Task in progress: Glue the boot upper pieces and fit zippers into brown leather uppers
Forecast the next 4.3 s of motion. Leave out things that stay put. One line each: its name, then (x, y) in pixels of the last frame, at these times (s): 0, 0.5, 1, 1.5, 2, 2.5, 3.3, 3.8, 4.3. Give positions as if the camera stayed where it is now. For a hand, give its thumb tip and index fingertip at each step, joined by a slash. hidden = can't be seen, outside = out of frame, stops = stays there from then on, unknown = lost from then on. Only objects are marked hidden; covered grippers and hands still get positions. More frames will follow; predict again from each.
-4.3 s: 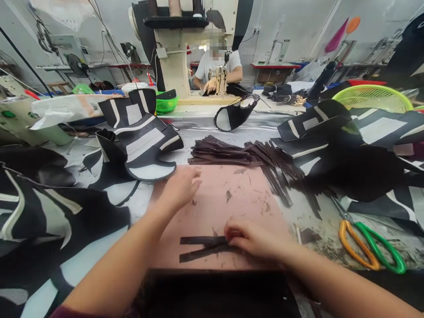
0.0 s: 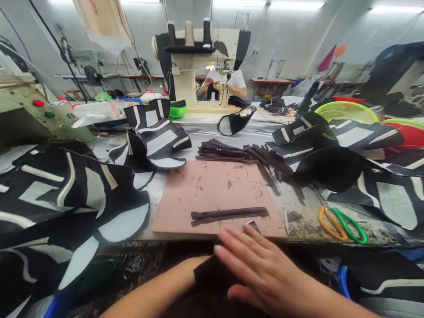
brown leather boot upper: (215, 269) (213, 257) (215, 233) (212, 232) (212, 232) (213, 230) (227, 230) (231, 229) (238, 224)
right hand: (234, 279)/(225, 246) (219, 239)/(225, 247) (223, 218)/(229, 227) (222, 220)/(231, 229) (223, 220)/(230, 229) (223, 217)/(230, 225) (231, 216)/(238, 220) (233, 212)/(238, 219) (245, 203)/(249, 193)

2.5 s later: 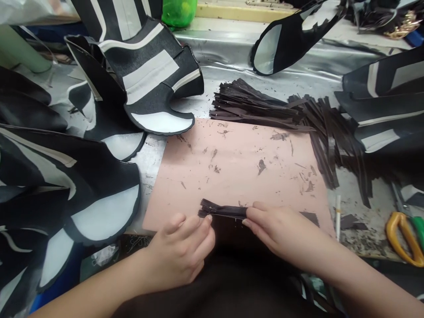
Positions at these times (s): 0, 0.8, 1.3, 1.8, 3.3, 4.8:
dark brown zipper: (244, 212) (251, 211) (247, 208) (249, 205) (248, 209) (237, 208)
brown leather boot upper: (231, 238) (251, 239) (257, 237) (272, 236) (292, 248) (282, 247)
yellow and green scissors: (405, 228) (405, 228) (405, 228) (405, 228) (405, 228) (336, 291)
left hand: (202, 244)/(213, 229) (236, 268)/(240, 230) (234, 266)/(245, 233) (257, 262)/(257, 227) (271, 243)/(273, 237) (283, 226)/(294, 217)
right hand: (246, 219)/(255, 231) (259, 217)/(269, 226) (263, 213)/(268, 223) (291, 210)/(296, 189) (301, 215)/(301, 222) (322, 286)/(302, 259)

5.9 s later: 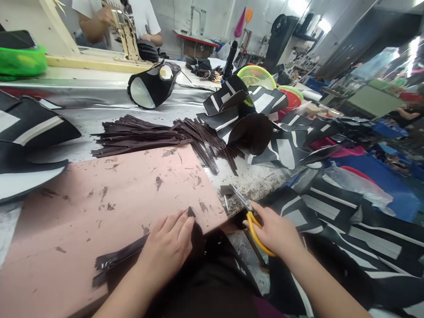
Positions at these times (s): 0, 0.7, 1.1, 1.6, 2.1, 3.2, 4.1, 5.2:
dark brown zipper: (139, 247) (182, 214) (198, 217) (199, 223) (200, 229) hidden (114, 274) hidden
brown leather boot upper: (192, 246) (187, 243) (197, 247) (198, 254) (199, 264) (122, 204) (153, 206) (161, 232)
yellow and green scissors: (253, 221) (256, 178) (264, 191) stops
left hand: (186, 232)/(192, 220) (186, 224)/(182, 215) (191, 227)/(191, 226) (189, 227)/(196, 229) (190, 240)/(193, 242) unknown
right hand: (248, 219)/(250, 205) (248, 186)/(247, 179) (200, 217)/(198, 213) (200, 218)/(197, 225) (238, 230)/(241, 235) (202, 245)/(187, 230) (126, 275)/(129, 278) (118, 263)/(134, 272)

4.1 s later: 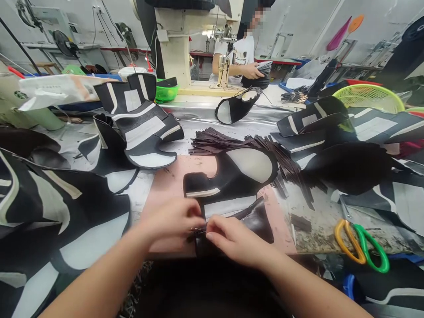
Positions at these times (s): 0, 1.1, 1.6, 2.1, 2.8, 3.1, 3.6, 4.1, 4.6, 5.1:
dark brown zipper: (201, 230) hidden hidden hidden hidden hidden (204, 233) (199, 231) (206, 228) (206, 219)
brown leather boot upper: (232, 194) (237, 217) (234, 217) (237, 216) (240, 214) (240, 214) (236, 208) (235, 208) (232, 203) (231, 203)
left hand: (201, 216)/(196, 216) (200, 260)/(204, 249) (201, 260)/(202, 248) (200, 260)/(204, 247) (215, 266)/(207, 228) (217, 276)/(221, 232) (227, 252)/(227, 231) (232, 253)/(231, 230) (251, 246)/(247, 218) (251, 246)/(247, 224)
right hand: (209, 235)/(211, 238) (202, 225)/(211, 236) unknown

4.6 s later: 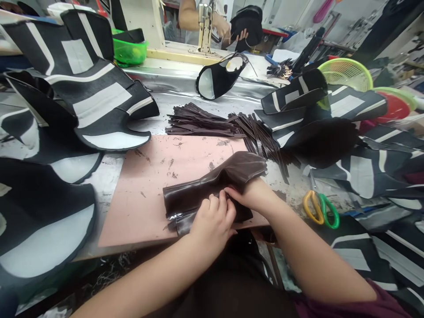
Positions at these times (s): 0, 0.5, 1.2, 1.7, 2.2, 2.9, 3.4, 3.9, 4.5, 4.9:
dark brown zipper: (187, 215) (186, 206) (193, 204) (193, 203) (206, 194) (201, 208) stops
brown leather boot upper: (213, 187) (212, 187) (213, 185) (211, 183) (216, 185) (225, 179) stops
white marking pen: hidden hidden hidden hidden (269, 197) (228, 195) (223, 203) (223, 204) (223, 205) (227, 200)
left hand: (231, 227)/(228, 201) (231, 227)/(228, 206) (240, 234)/(235, 201) (238, 231)/(235, 200) (217, 222)/(222, 206) (195, 235)/(206, 221) stops
right hand: (229, 190)/(227, 179) (238, 181)/(231, 172) (243, 182)/(239, 174) (245, 181)/(250, 174) (278, 209)/(273, 200) (214, 193)/(216, 202) (210, 200)/(210, 207) (211, 201)/(211, 210) (211, 202)/(211, 211) (216, 198)/(216, 206)

